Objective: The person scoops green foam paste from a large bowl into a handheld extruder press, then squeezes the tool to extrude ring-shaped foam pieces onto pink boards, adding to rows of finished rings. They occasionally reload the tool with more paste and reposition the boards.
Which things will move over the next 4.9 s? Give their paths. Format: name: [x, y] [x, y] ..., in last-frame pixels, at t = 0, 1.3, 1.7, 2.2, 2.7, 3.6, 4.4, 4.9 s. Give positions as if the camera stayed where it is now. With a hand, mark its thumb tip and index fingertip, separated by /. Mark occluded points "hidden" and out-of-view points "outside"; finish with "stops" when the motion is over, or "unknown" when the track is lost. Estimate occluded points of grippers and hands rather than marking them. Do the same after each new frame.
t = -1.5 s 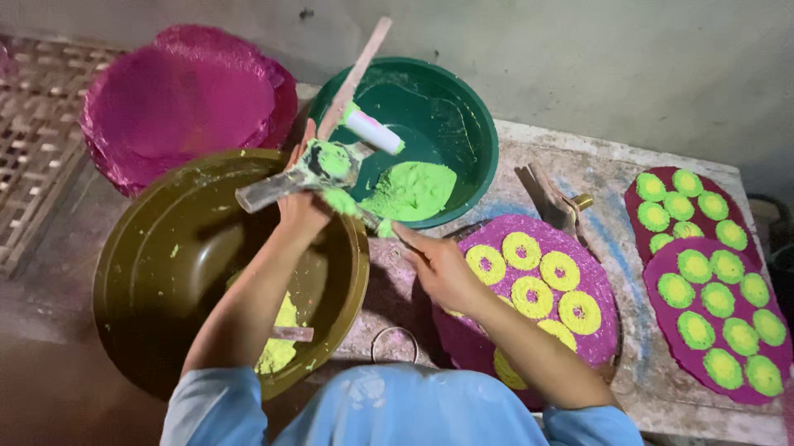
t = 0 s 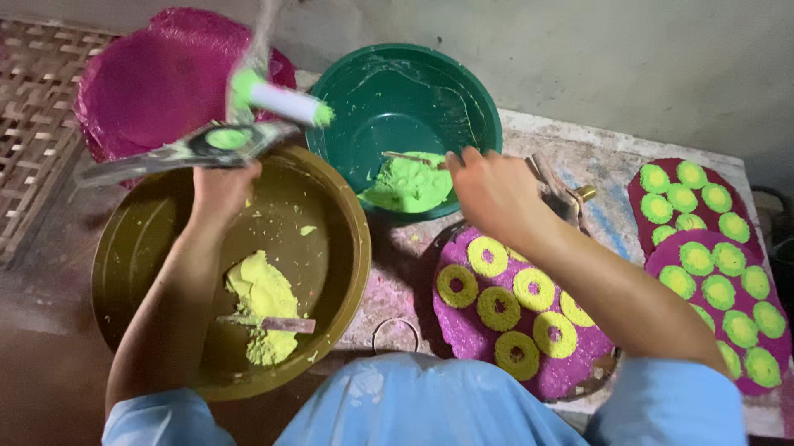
handheld extruder press with brass nozzle: [231, 134] [506, 282] [510, 288] [480, 266] [523, 291] [549, 332] [582, 328] [575, 324]
wooden spatula with green paste: [416, 159] [410, 183] stops
left hand: [269, 159]/[264, 141] [511, 315]/[516, 285] [412, 198]/[461, 183] [393, 189]/[411, 204] [439, 207]/[452, 216] [472, 235]/[482, 246] [500, 218]/[532, 242] [505, 226]/[522, 252]
right hand: [467, 189]/[455, 165] [588, 329]/[552, 262] [562, 290]/[527, 308] [515, 282]/[512, 310] [566, 304]/[553, 336] [594, 356]/[584, 400] [622, 359]/[603, 396] [610, 350]/[601, 359]

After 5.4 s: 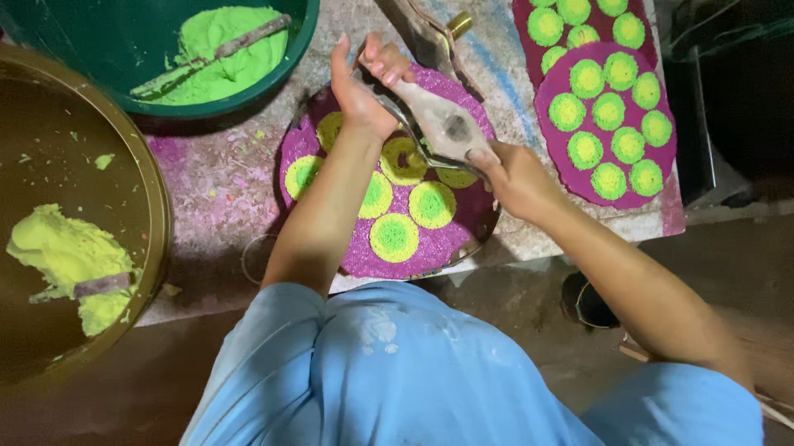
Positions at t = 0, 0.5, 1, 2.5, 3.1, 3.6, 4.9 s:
handheld extruder press with brass nozzle: [444, 131] [428, 126] [485, 133] [469, 77] [505, 70] [471, 93] outside
left hand: [340, 27]/[366, 58] [329, 25]/[357, 54] [401, 35]/[417, 61] outside/[439, 17] [406, 121]/[419, 90] [407, 135]/[415, 85] [61, 292]/[61, 279]
right hand: [474, 153]/[477, 158] [459, 147]/[455, 140] [510, 155]/[516, 158] [489, 100]/[489, 118] [517, 89]/[504, 110] [489, 149]/[493, 148] [130, 222]/[95, 174]

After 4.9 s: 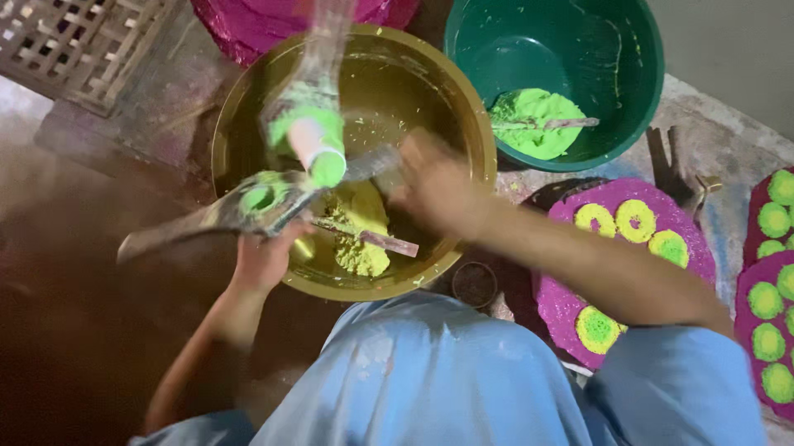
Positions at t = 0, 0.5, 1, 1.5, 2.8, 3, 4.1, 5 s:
handheld extruder press with brass nozzle: [275, 186] [265, 219] [230, 209] [414, 85] [466, 78] [470, 80] [480, 128] [486, 106]
wooden spatula with green paste: [543, 124] [543, 124] [543, 124] [515, 128] hidden hidden hidden hidden
left hand: [309, 222]/[313, 213] [296, 223]/[282, 206] [274, 230]/[270, 219] [441, 119]/[445, 116] [493, 89]/[478, 52] [495, 91]/[483, 54] [483, 137]/[498, 119] [493, 131]/[511, 78]
right hand: [392, 202]/[395, 156] [375, 180]/[385, 178] [526, 110]/[494, 81] [547, 133]/[540, 123] [522, 108]/[528, 109] [521, 133]/[523, 133] [541, 168]/[544, 159] [554, 148]/[552, 133]

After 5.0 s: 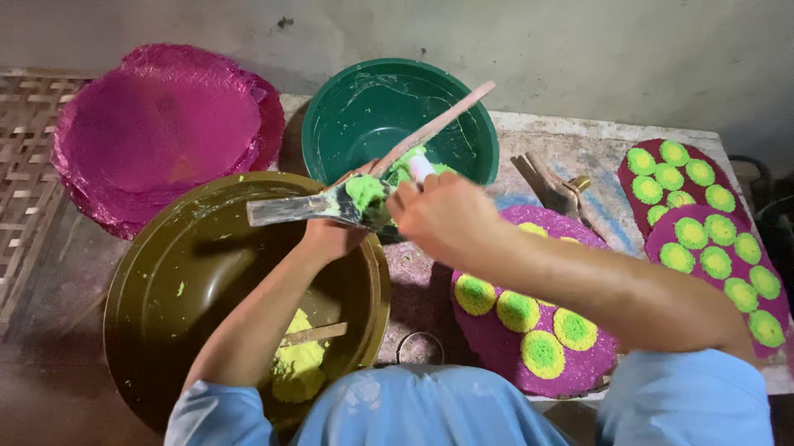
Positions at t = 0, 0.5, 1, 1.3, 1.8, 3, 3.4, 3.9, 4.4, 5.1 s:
handheld extruder press with brass nozzle: [366, 195] [354, 193] [330, 162] [352, 157] [372, 160] [633, 307] [668, 317] [590, 286] [562, 312] [538, 276]
wooden spatula with green paste: hidden hidden [366, 216] [398, 196] [410, 187] stops
round pink mat with yellow rings: [536, 300] [536, 300] [536, 300] [536, 300] [536, 300] [517, 293] [510, 291] [525, 305] [554, 311] [554, 311]
round woven bamboo tray: hidden hidden hidden hidden hidden [523, 300] [525, 303] [528, 308] [547, 309] [547, 309]
left hand: [380, 212]/[377, 166] [366, 206]/[362, 160] [347, 175]/[325, 127] [354, 155]/[342, 128] [370, 200]/[378, 192] [507, 243]/[519, 218] [448, 229]/[458, 219] [451, 347]/[422, 314] [467, 224]/[502, 215] [447, 199]/[462, 205]
right hand: [423, 217]/[416, 206] [427, 223]/[419, 214] [409, 243]/[402, 217] [406, 211]/[404, 190] [436, 161]/[446, 104] [619, 378]/[606, 339] [641, 385]/[624, 331] [598, 353]/[585, 321] [593, 321]/[558, 344] [556, 294]/[553, 322]

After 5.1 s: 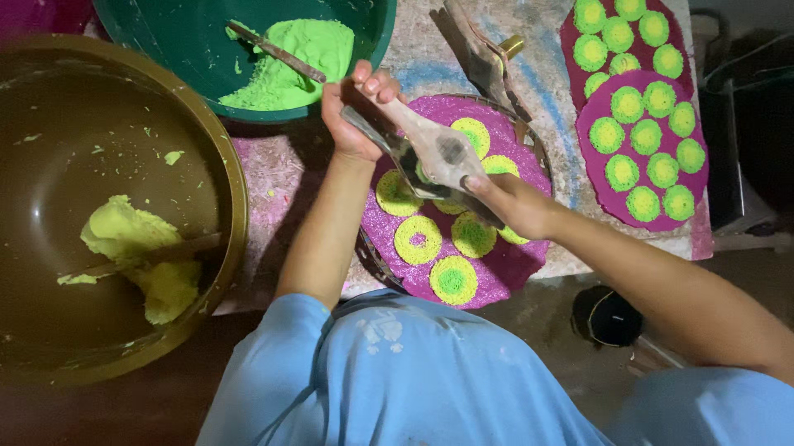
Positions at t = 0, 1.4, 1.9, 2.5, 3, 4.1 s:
handheld extruder press with brass nozzle: [440, 164] [364, 226] [289, 233] [273, 233] stops
round pink mat with yellow rings: [455, 202] [455, 202] [455, 202] [440, 200] [441, 203] [623, 207]
left hand: [338, 72]/[357, 79] [195, 236]/[205, 183] [309, 250]/[316, 234] [344, 169]/[341, 143] [330, 154]/[346, 141] [463, 149]/[473, 118]
right hand: [472, 182]/[474, 212] [395, 262]/[381, 277] [305, 254]/[294, 273] [515, 227]/[531, 231] [512, 205]/[514, 205] [587, 210]/[584, 198]

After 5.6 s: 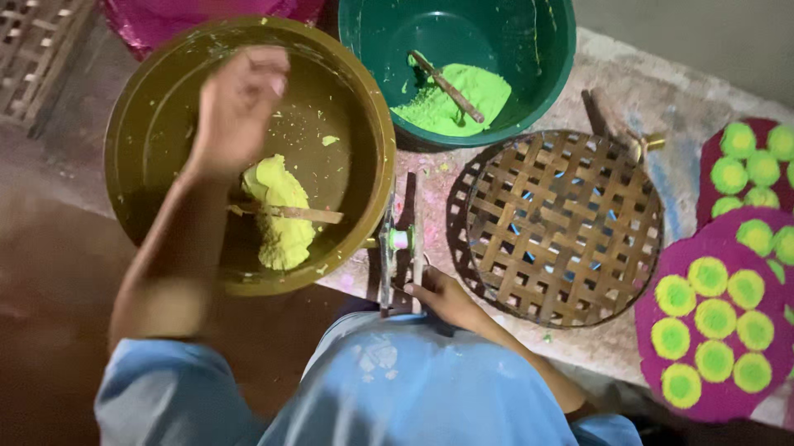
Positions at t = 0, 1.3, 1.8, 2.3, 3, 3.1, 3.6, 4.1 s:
handheld extruder press with brass nozzle: [399, 239] [665, 283] [698, 289] outside [788, 347] [778, 337] outside outside
plain round pink mat: [198, 12] outside hidden hidden [553, 226] [557, 226] [553, 222] [558, 215]
left hand: [274, 82]/[285, 62] outside unknown
right hand: [408, 289]/[415, 285] [583, 360]/[619, 330] [608, 339]/[649, 294] [690, 417]/[746, 378] [668, 374]/[710, 326] [661, 367]/[701, 318] [662, 381]/[703, 342] [676, 403]/[715, 371]

